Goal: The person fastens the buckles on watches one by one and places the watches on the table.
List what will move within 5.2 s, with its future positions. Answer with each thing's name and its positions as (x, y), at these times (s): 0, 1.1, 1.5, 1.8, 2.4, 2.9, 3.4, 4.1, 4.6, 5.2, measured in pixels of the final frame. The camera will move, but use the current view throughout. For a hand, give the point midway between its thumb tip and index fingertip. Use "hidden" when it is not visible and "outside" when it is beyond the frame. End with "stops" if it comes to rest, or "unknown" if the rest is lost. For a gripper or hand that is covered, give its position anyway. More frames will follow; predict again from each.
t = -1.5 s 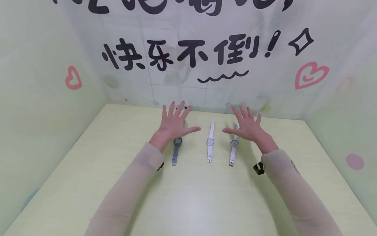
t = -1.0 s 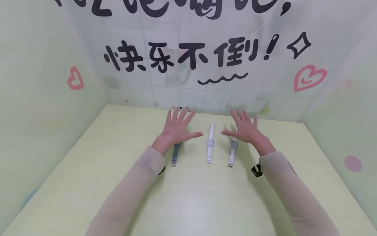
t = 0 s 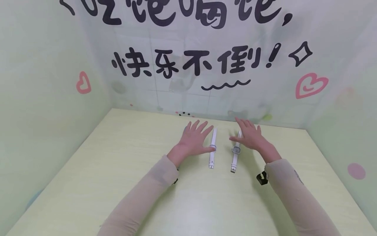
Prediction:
white watch with gray face: (236, 150) (236, 150) (236, 150) (237, 151) (234, 148) (229, 139) (224, 137) (221, 136) stops
left hand: (208, 137) (223, 151) (228, 158) (229, 160) (230, 163) (229, 160) (223, 149) (217, 140) (210, 135) (201, 130)
right hand: (228, 127) (233, 134) (234, 135) (235, 136) (231, 137) (229, 124) (225, 121) (221, 118) stops

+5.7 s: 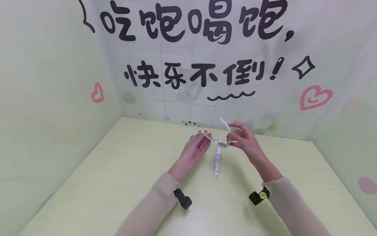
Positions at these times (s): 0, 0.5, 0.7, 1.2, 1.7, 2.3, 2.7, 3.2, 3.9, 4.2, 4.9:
white watch with gray face: (223, 145) (221, 146) (219, 147) (218, 146) (217, 147) (217, 149) (216, 152) (215, 154) (216, 155) (213, 155) (211, 143)
left hand: (200, 133) (197, 130) (195, 130) (195, 129) (196, 130) (199, 133) (203, 136) (206, 139) (210, 140) stops
right hand: (223, 130) (219, 133) (217, 134) (216, 135) (215, 136) (212, 137) (210, 139) (211, 141) (207, 139) (211, 136) (213, 136)

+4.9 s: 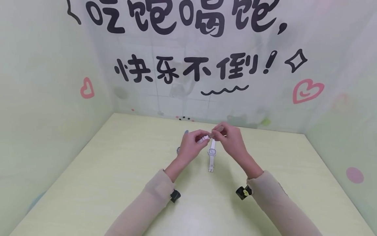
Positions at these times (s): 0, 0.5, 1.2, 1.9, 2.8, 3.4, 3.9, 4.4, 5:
white watch with gray face: (205, 138) (209, 136) (210, 135) (211, 136) (210, 136) (213, 136) (206, 139) stops

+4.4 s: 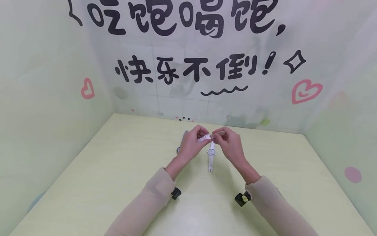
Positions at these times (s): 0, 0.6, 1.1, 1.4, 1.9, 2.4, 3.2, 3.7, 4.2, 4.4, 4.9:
white watch with gray face: (206, 138) (205, 136) (203, 145) (202, 145) (202, 145) (201, 145) (199, 145) (199, 145) (200, 149) (200, 153) (204, 150)
right hand: (208, 134) (208, 132) (211, 129) (209, 130) (208, 132) (207, 133) (206, 138) (205, 139) stops

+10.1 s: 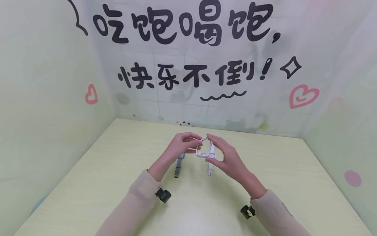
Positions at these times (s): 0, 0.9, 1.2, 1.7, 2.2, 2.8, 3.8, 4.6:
white watch with gray face: (202, 155) (205, 151) (204, 151) (201, 151) (199, 150) (197, 146) (200, 149) (199, 154)
left hand: (196, 140) (196, 144) (196, 144) (193, 144) (190, 143) (189, 140) (192, 143) (192, 149)
right hand: (201, 147) (205, 144) (203, 144) (200, 145) (197, 143) (195, 140) (197, 144) (196, 150)

